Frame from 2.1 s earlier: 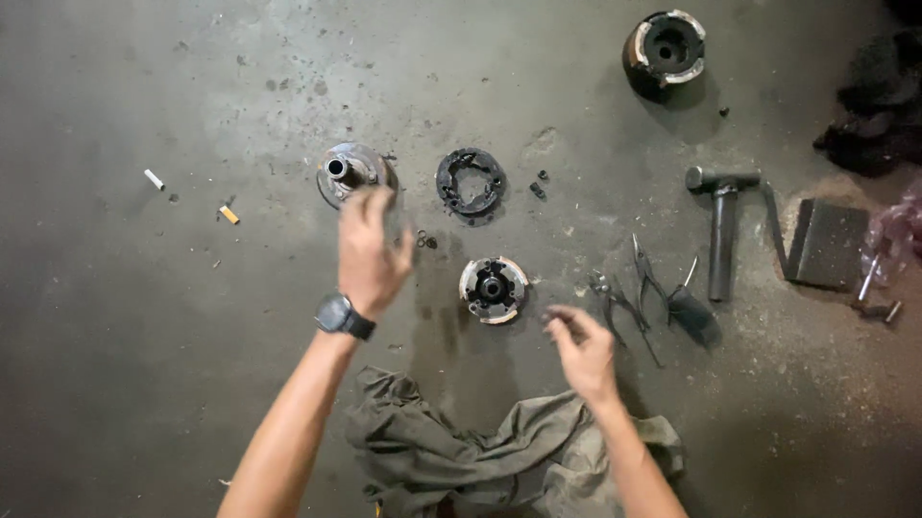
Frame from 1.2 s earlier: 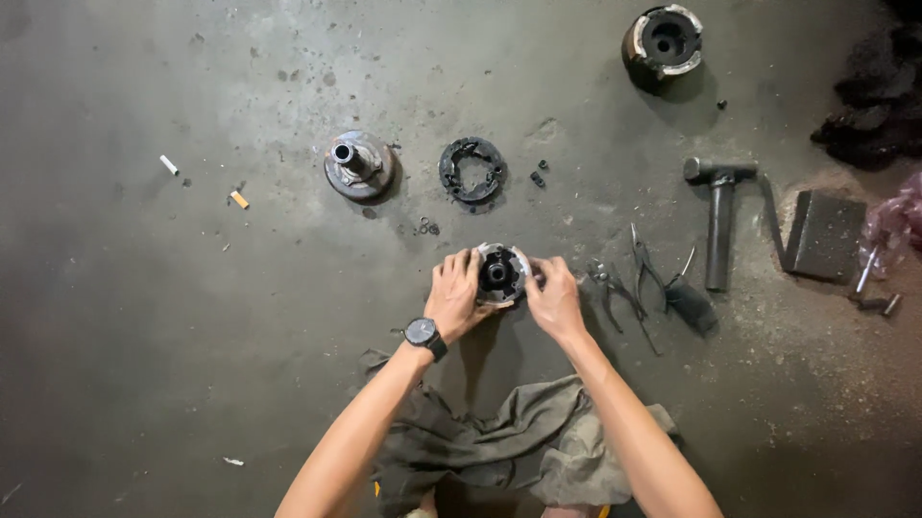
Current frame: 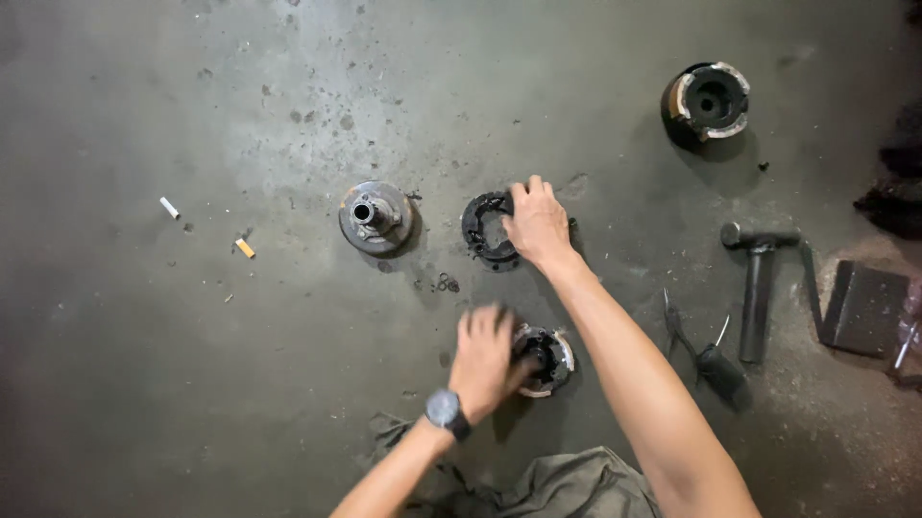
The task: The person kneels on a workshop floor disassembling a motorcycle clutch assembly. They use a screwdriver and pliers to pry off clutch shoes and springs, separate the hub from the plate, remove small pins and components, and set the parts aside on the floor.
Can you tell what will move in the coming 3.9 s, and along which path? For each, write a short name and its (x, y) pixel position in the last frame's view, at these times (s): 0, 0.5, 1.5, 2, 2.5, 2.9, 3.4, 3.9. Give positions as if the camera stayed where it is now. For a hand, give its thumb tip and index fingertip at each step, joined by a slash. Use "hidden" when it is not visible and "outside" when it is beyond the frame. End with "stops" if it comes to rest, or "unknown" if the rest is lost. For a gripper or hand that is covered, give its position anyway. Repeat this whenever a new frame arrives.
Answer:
curved black clutch shoe: (506, 203) (527, 239) (514, 299) (506, 298) (511, 291) (522, 273) stops
curved black clutch shoe: (473, 217) (483, 239) (482, 309) (473, 308) (469, 305) (458, 312) (464, 309) hidden
curved black clutch shoe: (498, 255) (504, 271) (496, 346) (492, 330) (496, 329) (503, 322) (495, 321) (497, 313)
left hand: (532, 364)/(507, 311) (484, 254)/(480, 231) (477, 315)/(479, 292) (479, 313)/(469, 304) (474, 306)/(461, 300) (466, 315)/(464, 312) (471, 306)/(474, 304) (479, 316)/(478, 311)
right hand: (504, 223)/(516, 197) (530, 245)/(537, 219) (519, 309)/(512, 292) (507, 307)/(503, 288) (507, 303)/(509, 285) (537, 276)/(548, 256) (507, 313)/(510, 300) (510, 316)/(511, 306)

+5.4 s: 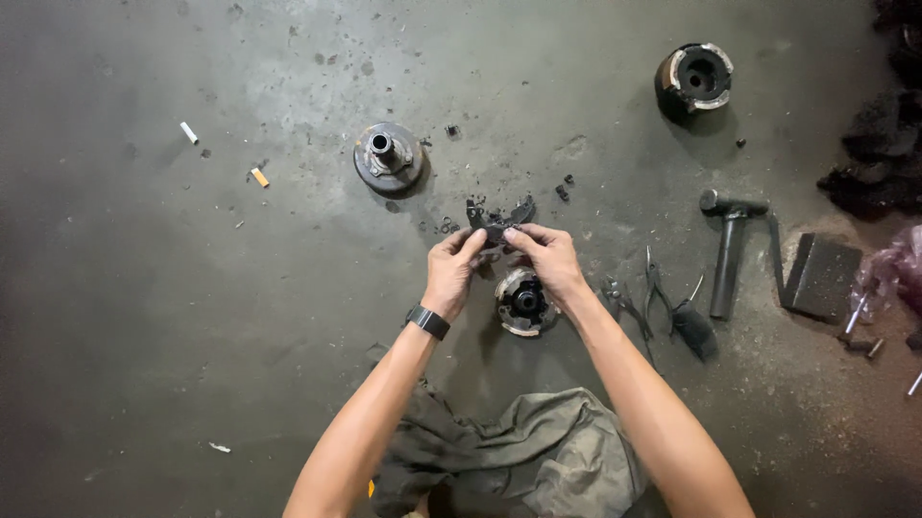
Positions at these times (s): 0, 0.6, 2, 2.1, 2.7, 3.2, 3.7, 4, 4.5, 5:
curved black clutch shoe: (519, 213) (519, 213) (519, 213) (519, 213) (519, 213) (519, 213) (514, 195) (512, 183) (509, 196) (514, 202)
curved black clutch shoe: (477, 219) (477, 229) (433, 243) (422, 244) (433, 228) (394, 231) stops
curved black clutch shoe: (497, 239) (502, 252) (473, 270) (476, 247) stops
thin metal pick rod: (647, 347) (647, 347) (647, 347) (649, 340) (661, 296) (672, 254) (578, 241) (587, 245) (577, 250) (569, 217)
left hand: (478, 234)/(483, 228) (480, 245)/(480, 233) (442, 256)/(437, 244) (426, 256)/(424, 240) (445, 232)/(445, 213) (441, 127)/(452, 95) (510, 200)/(513, 186) (496, 179)/(499, 165) (514, 202)/(510, 197) (513, 216)/(507, 199)
right hand: (509, 235)/(504, 236) (513, 237)/(504, 241) (523, 240)/(530, 229) (572, 240)/(570, 233) (647, 281)/(654, 282) (673, 234)/(677, 229) (577, 222)/(579, 214) (585, 233)/(588, 224) (572, 240)/(571, 227) (567, 216)/(568, 208)

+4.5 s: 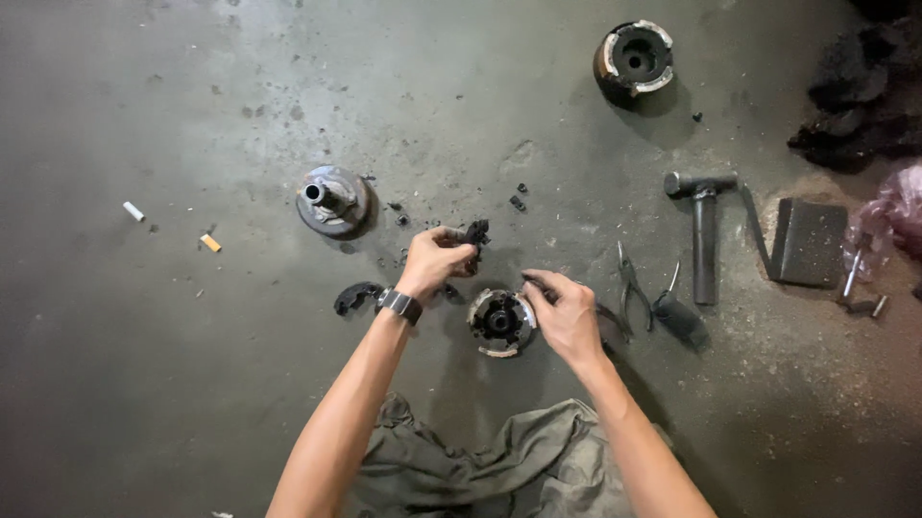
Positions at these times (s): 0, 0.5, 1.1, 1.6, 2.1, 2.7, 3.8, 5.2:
curved black clutch shoe: (471, 236) (472, 245) (479, 259) (406, 251) (411, 254) (433, 268) hidden hidden
curved black clutch shoe: (356, 296) (356, 296) (356, 296) (356, 296) (356, 296) (356, 296) (363, 286) (382, 316)
thin metal pick rod: (542, 288) (524, 260) (518, 271) (475, 249) (499, 271) (533, 273) (627, 230) (609, 223)
left hand: (470, 248)/(469, 240) (465, 268)/(460, 248) (470, 284)/(471, 270) (403, 266)/(403, 248) (411, 272)/(415, 260) (429, 286)/(432, 265) (364, 293)/(343, 267) (401, 317)/(390, 293)
right hand: (527, 286)/(527, 271) (516, 265)/(517, 255) (494, 273)/(495, 268) (477, 254)/(480, 250) (462, 265)/(459, 256) (435, 303)/(461, 283) (561, 226)/(560, 208) (459, 308)/(453, 298)

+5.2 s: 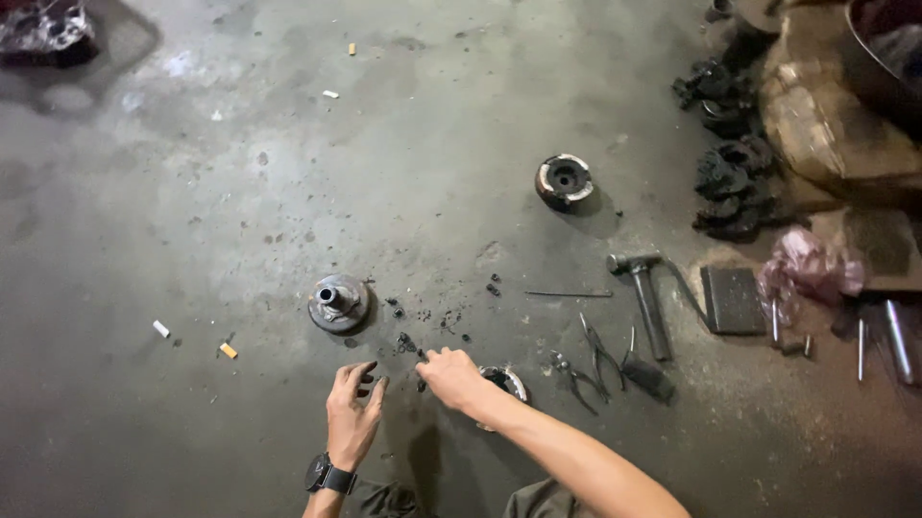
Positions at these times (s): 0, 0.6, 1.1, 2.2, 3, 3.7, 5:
round clutch hub plate with pale rim tabs: (503, 387) (503, 387) (503, 387) (503, 387) (503, 387) (457, 396) (457, 385)
curved black clutch shoe: hidden (444, 348) hidden (637, 186) hidden hidden hidden
curved black clutch shoe: (366, 380) (389, 368) (360, 388) hidden hidden hidden hidden
left hand: (383, 382)/(373, 363) (401, 372)/(396, 355) (372, 388)/(367, 376) (493, 280)/(476, 235) (493, 265)/(477, 227) (460, 435)/(432, 382) (468, 415)/(433, 369)
right hand: (436, 381)/(430, 373) (464, 344)/(449, 333) (430, 384)/(416, 366) (649, 191)/(649, 188) (565, 248)/(572, 232) (468, 390)/(474, 372) (466, 367)/(464, 355)

